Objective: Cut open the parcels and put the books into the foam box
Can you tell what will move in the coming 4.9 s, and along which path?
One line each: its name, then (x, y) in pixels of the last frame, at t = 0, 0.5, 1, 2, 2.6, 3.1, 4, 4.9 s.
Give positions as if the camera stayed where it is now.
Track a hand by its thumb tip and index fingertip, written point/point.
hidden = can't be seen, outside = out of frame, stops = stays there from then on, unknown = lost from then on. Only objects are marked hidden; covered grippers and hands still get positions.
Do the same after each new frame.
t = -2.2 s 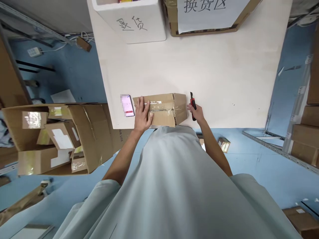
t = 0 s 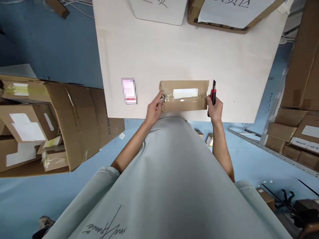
red and black utility knife: (190, 102) (180, 106) (165, 104) (175, 97) (169, 96) (177, 97) (195, 98) (183, 97)
left hand: (162, 99)/(163, 90) (161, 92)/(160, 81) (163, 92)/(163, 83) (164, 89)/(164, 81) (165, 86)/(163, 80) (165, 86)/(163, 80) (174, 97)/(172, 100) (162, 94)/(159, 93)

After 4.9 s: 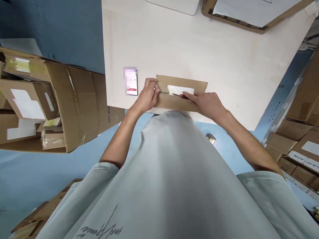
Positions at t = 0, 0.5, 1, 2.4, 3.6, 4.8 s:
small taped cardboard parcel: (180, 94) (180, 95) (182, 99) (182, 99) (185, 105) (179, 97)
red and black utility knife: (184, 96) (168, 96) (209, 106) (224, 110) (238, 121) (222, 103)
left hand: (162, 90)/(160, 89) (162, 88)/(161, 88) (162, 91)/(162, 93) (163, 94)/(162, 95) (166, 101)/(166, 101) (159, 92)/(158, 81)
right hand: (192, 101)/(185, 93) (178, 101)/(175, 96) (215, 113)/(209, 108) (204, 117)/(206, 107) (224, 121)/(222, 114) (199, 100)/(196, 89)

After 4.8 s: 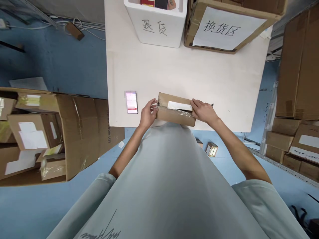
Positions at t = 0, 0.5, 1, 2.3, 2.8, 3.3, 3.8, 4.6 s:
small taped cardboard parcel: (176, 110) (179, 106) (184, 94) (180, 100) (184, 99) (182, 100) (181, 98) (180, 101)
left hand: (158, 108)/(156, 99) (159, 110)/(162, 106) (165, 114)/(165, 115) (165, 110)/(168, 113) (166, 110)/(167, 113) (166, 111)/(167, 112) (165, 111)/(167, 112) (173, 102)/(174, 102)
right hand: (194, 110)/(190, 101) (197, 96)/(198, 98) (206, 78)/(210, 80) (186, 104)/(184, 107) (198, 116)/(201, 109) (190, 112)/(197, 94) (201, 89)/(195, 88) (201, 89)/(194, 87)

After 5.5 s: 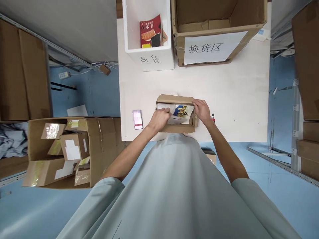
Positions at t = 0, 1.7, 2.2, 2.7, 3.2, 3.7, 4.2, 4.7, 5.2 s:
small taped cardboard parcel: (176, 114) (175, 119) (173, 115) (169, 114) (145, 130) stops
white book with blue and yellow city cover: (179, 113) hidden (167, 107) (163, 106) (188, 108) (158, 104) (159, 112) (156, 110) (158, 93)
white translucent wrapping sheet: (167, 111) (160, 111) (140, 107) (115, 101) (127, 101) (125, 109) (131, 125) stops
left hand: (165, 115)/(168, 119) (164, 109)/(158, 110) unknown
right hand: (194, 102)/(189, 101) (187, 112)/(187, 110) (179, 114)/(180, 103) (176, 107)/(175, 107) (214, 128)/(219, 127) (183, 123)/(189, 123) (170, 111)/(173, 115) (191, 85)/(199, 83) (152, 113)/(161, 98)

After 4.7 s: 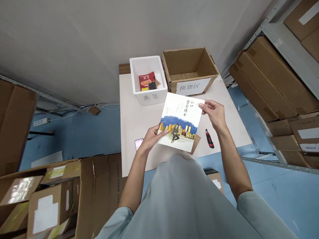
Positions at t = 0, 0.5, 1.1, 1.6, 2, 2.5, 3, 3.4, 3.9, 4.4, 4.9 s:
white book with blue and yellow city cover: (179, 123) (175, 113) (182, 117) (177, 115) (175, 120) (176, 115) (182, 133) (178, 122) (177, 128) (177, 124) (178, 135)
left hand: (170, 130)/(170, 127) (178, 129)/(177, 125) (172, 127)/(171, 125) (183, 128)/(181, 123) (168, 124)/(160, 118) (165, 126)/(159, 124) (164, 126)/(159, 127) (162, 125)/(159, 119) (164, 119)/(160, 128) (160, 122)/(163, 123) (163, 140)/(163, 134)
right hand: (198, 104)/(200, 103) (174, 126)/(176, 117) (196, 118)/(192, 118) (182, 127)/(180, 116) (191, 118)/(185, 115) (192, 117)/(188, 114) (193, 124)/(191, 121) (195, 118)/(193, 112) (191, 117)/(194, 124) (200, 115)/(191, 120) (193, 133)/(190, 127)

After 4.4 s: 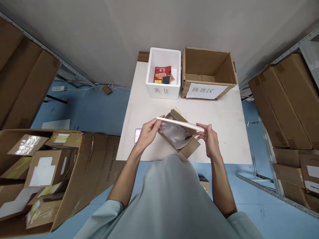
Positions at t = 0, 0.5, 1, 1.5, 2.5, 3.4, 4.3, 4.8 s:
small taped cardboard parcel: (177, 135) (177, 135) (177, 135) (177, 135) (196, 154) outside hidden hidden
white book with blue and yellow city cover: (180, 124) (178, 136) (172, 79) (166, 76) (166, 76) (166, 76) (166, 76) hidden
left hand: (163, 120)/(166, 120) (162, 138)/(164, 132) (149, 92)/(147, 84) (154, 118)/(154, 120) (174, 145)/(174, 139) outside/(241, 231) (82, 218)/(93, 205) outside/(40, 227)
right hand: (205, 124)/(195, 126) (193, 139)/(192, 132) (187, 82)/(186, 79) unknown

